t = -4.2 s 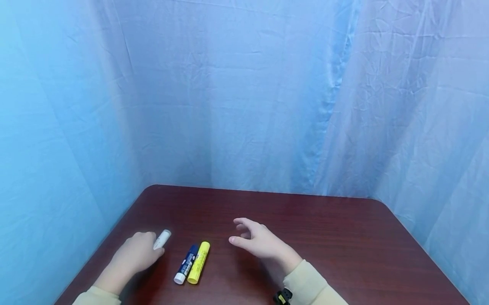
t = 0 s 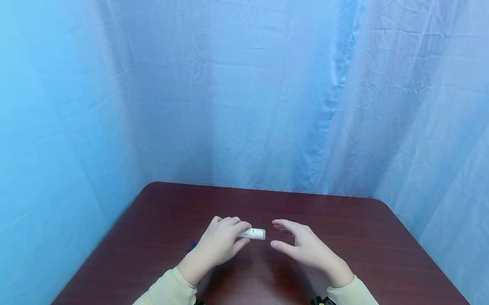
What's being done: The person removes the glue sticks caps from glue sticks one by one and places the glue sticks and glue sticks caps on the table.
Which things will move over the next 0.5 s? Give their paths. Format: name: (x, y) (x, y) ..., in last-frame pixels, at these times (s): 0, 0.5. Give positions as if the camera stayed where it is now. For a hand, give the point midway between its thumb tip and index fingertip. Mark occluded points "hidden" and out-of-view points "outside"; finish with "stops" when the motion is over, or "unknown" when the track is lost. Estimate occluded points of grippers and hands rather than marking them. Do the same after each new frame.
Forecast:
right hand: (272, 233) (266, 241)

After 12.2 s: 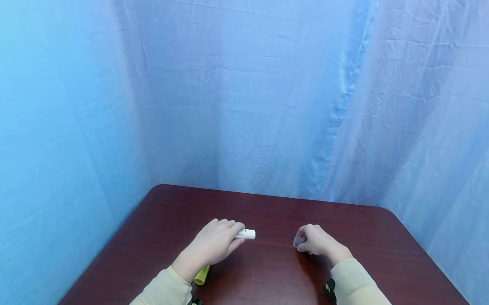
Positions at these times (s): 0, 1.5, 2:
white glue stick: (240, 234) (243, 221) (246, 216)
left hand: (244, 235) (248, 222) (253, 217)
right hand: (298, 244) (302, 223) (303, 216)

